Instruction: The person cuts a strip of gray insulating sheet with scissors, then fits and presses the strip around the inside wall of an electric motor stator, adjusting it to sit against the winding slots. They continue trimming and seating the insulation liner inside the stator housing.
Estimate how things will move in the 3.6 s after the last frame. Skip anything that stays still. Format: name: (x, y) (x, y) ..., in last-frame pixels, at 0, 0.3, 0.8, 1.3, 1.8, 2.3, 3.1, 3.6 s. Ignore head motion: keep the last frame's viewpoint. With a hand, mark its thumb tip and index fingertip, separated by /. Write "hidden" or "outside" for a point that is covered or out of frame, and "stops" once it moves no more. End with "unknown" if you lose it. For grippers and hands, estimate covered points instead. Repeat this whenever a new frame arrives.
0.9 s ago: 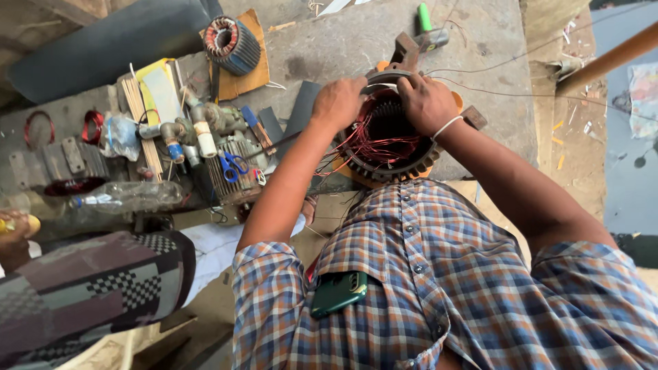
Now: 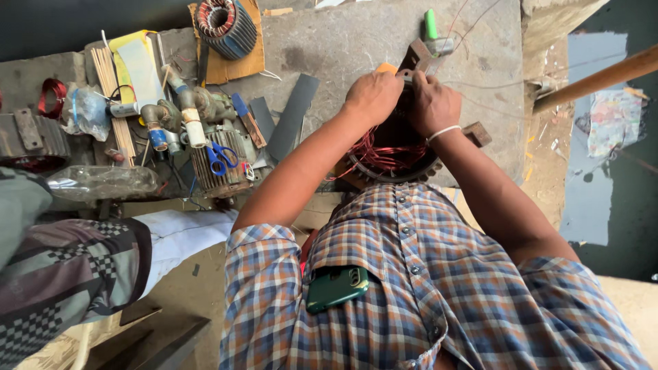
gray insulating strip: hidden hidden (381, 90) (360, 100) (328, 144) (331, 146) (325, 166) (336, 159)
large motor stator with copper windings: (394, 136) (394, 136) (394, 136) (394, 136) (399, 125) (393, 132) (394, 127) (386, 116)
copper lead wires: (493, 95) (493, 95) (493, 95) (493, 95) (493, 95) (459, 105) (322, 185) (306, 163)
left hand: (389, 85)/(388, 90) (388, 83)/(388, 87) (367, 89)/(370, 84) (347, 117)/(348, 94) (344, 123)/(341, 103) (351, 121)/(347, 101) (349, 123)/(344, 108) (344, 109)/(339, 88)
right hand: (407, 98)/(412, 75) (410, 96)/(410, 79) (396, 94)/(393, 76) (394, 95)/(394, 84) (361, 161)/(352, 132) (412, 120)/(407, 120) (357, 201)/(356, 189) (398, 184)/(399, 180)

